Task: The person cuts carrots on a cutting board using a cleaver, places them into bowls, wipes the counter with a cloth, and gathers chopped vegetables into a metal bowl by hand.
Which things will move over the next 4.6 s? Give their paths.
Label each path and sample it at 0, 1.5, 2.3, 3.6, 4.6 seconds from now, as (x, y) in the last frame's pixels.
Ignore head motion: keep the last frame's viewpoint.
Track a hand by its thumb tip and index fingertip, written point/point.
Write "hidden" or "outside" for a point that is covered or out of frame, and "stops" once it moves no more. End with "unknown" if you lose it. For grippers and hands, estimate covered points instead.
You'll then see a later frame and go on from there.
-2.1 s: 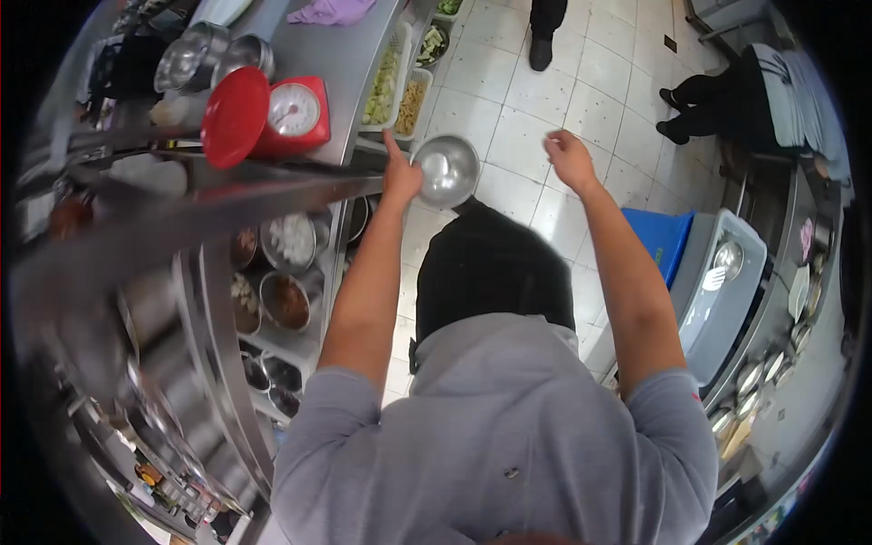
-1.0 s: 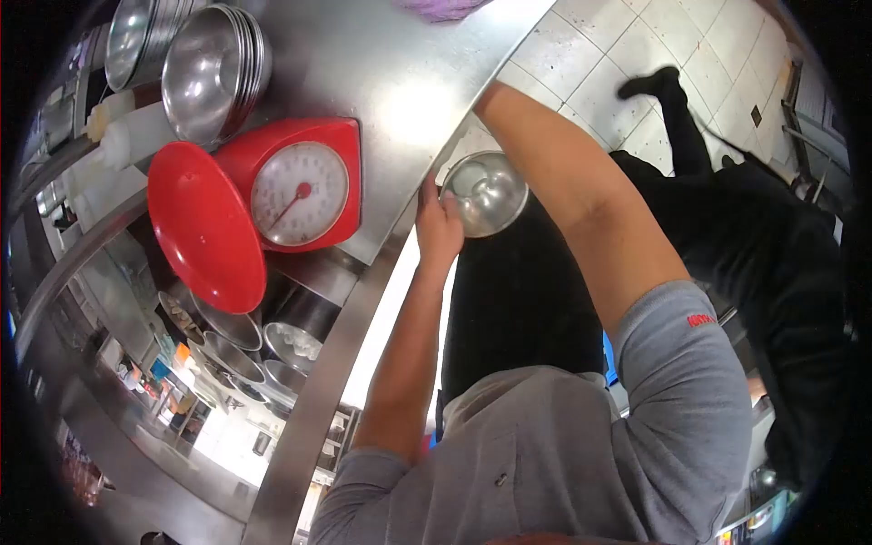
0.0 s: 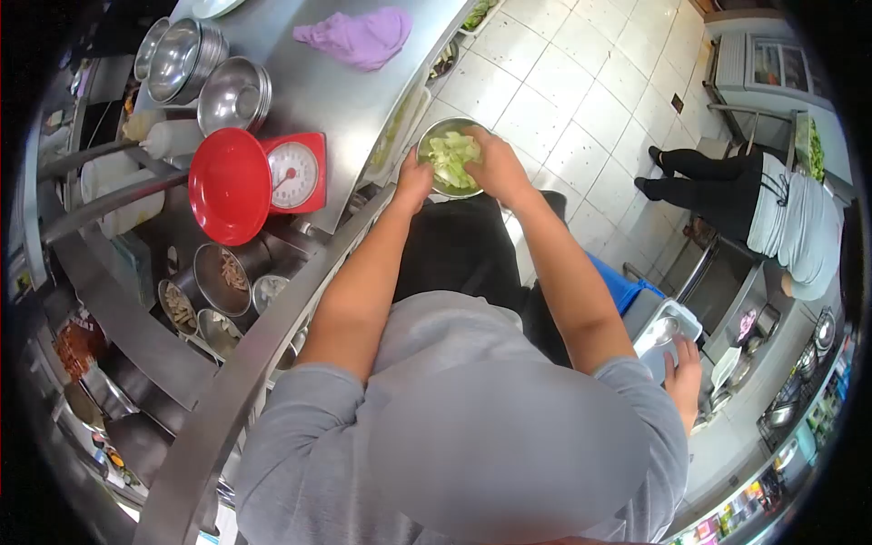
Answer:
small steel bowl: (456, 158) (600, 111) (706, 26) (779, 61) (805, 101)
handful of chopped cabbage: (452, 158) (585, 109) (698, 16) (777, 58) (804, 99)
left hand: (430, 166)/(428, 143) (575, 108)/(578, 92) (706, 4)/(697, 13) (781, 51)/(776, 54) unknown
right hand: (472, 164)/(466, 135) (593, 113)/(591, 95) (701, 13)/(705, 16) (801, 100)/(801, 105) (818, 156)/(821, 167)

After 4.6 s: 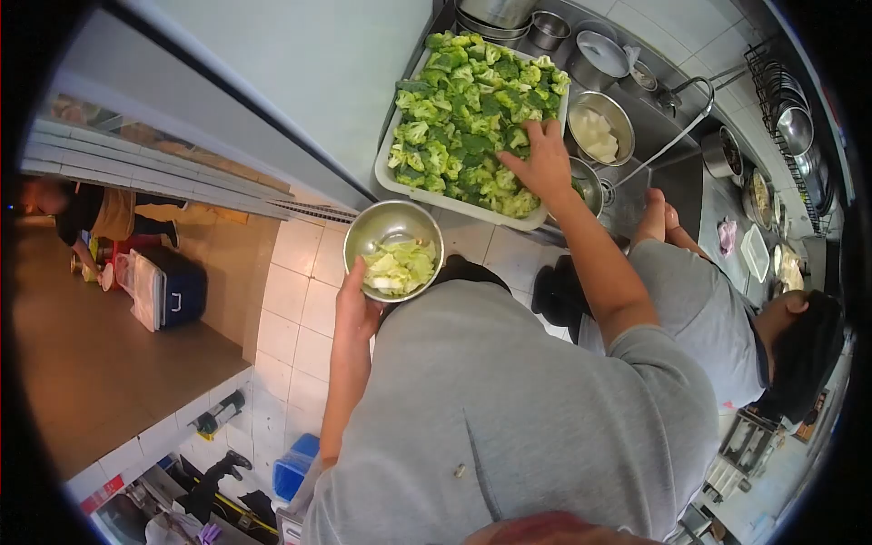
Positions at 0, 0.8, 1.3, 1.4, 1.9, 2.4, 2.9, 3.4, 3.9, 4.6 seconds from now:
small steel bowl: (394, 251) (426, 221) (419, 218) (425, 214) (468, 193) stops
handful of chopped cabbage: (398, 267) (427, 242) (420, 239) (426, 235) (470, 213) stops
handful of broccoli florets: (519, 144) (412, 203) (404, 201) (409, 196) (442, 174) (450, 163) stops
dark green broccoli floret: hidden hidden (497, 108) (498, 107) (475, 156) stops
white tofu slices: (594, 135) (594, 135) (594, 135) (594, 135) (594, 135) (594, 135) (594, 135) (591, 137) (600, 148) (533, 98)
left hand: (358, 257)/(372, 251) (379, 212)/(397, 208) (369, 215)/(390, 210) (374, 210)/(394, 205) (421, 182)/(433, 182) (423, 175)/(441, 175) (419, 178)/(432, 178) stops
right hand: (506, 154)/(525, 125) (452, 170)/(454, 135) (502, 124)/(504, 96) (507, 121)/(506, 94) (489, 166)/(475, 131) (535, 115)/(540, 98) (592, 154)/(597, 150) (581, 150)/(585, 151) (580, 150)/(579, 147) (527, 115)/(521, 101)

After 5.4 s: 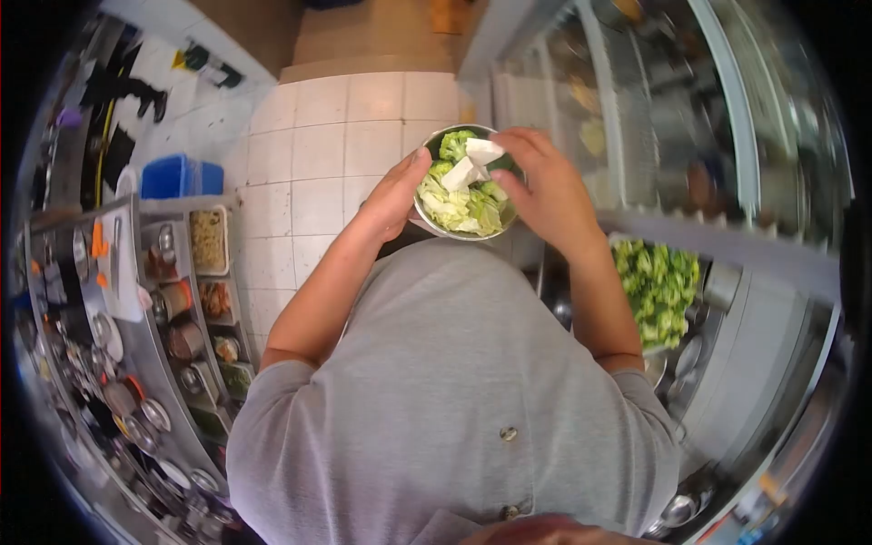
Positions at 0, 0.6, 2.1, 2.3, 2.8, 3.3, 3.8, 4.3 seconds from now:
small steel bowl: (467, 183) (200, 94) (93, 106) (86, 108) (100, 54) (121, 34) (118, 101) (126, 131)
handful of chopped cabbage: (456, 207) (204, 109) (94, 109) (87, 110) (98, 60) (118, 38) (118, 98) (122, 130)
handful of broccoli florets: (454, 147) (185, 93) (87, 114) (81, 114) (99, 52) (127, 25) (123, 99) (132, 128)
dark green broccoli floret: (369, 141) (201, 70) (94, 97) (88, 99) (105, 44) (123, 34) (113, 112) (121, 142)
white tofu slices: (473, 161) (172, 83) (78, 101) (73, 102) (92, 47) (111, 26) (104, 96) (114, 122)
left hand: (420, 146)/(439, 149) (168, 110)/(188, 106) (81, 121)/(90, 118) (76, 122)/(83, 120) (92, 58)/(99, 57) (106, 61)/(108, 62) (143, 32)/(146, 33) (138, 43)/(140, 43)
right hand: (498, 171)/(495, 137) (433, 170)/(444, 174) (95, 84)/(101, 85) (88, 86)/(94, 87) (106, 47)/(108, 47) (117, 42)/(119, 45) (108, 113)/(109, 113) (116, 143)/(118, 141)

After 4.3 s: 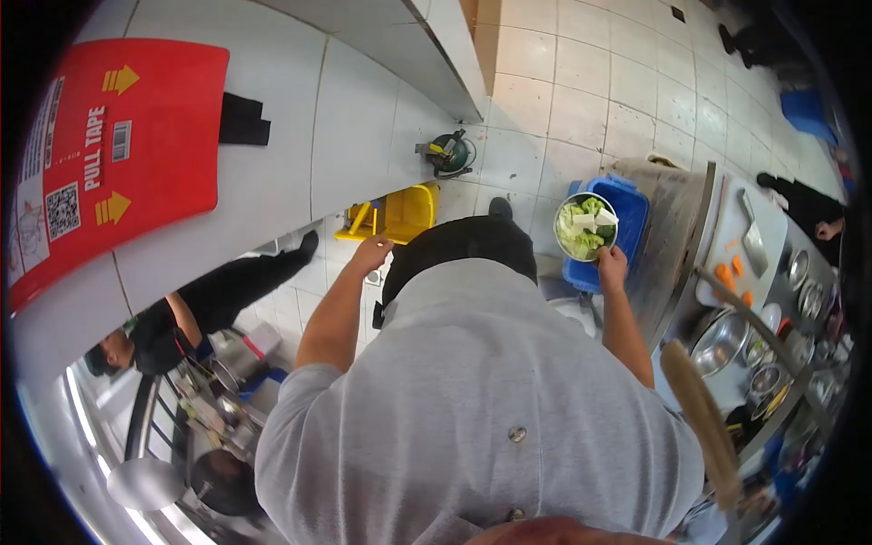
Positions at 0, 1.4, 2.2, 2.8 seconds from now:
small steel bowl: (586, 226) (266, 366) (237, 407) (162, 352)
handful of chopped cabbage: (576, 240) (273, 369) (238, 407) (165, 355)
handful of broccoli florets: (589, 208) (260, 367) (240, 415) (162, 356)
dark green broccoli floret: (605, 233) (256, 356) (233, 407) (158, 348)
white tofu slices: (595, 219) (259, 362) (237, 410) (160, 352)
left hand: (393, 243)/(389, 247) (270, 380)/(270, 377) (242, 417)/(244, 415) (166, 361)/(166, 359)
right hand: (600, 248)/(596, 246) (260, 349)/(264, 348) (210, 380)/(210, 376) (200, 283)/(201, 282)

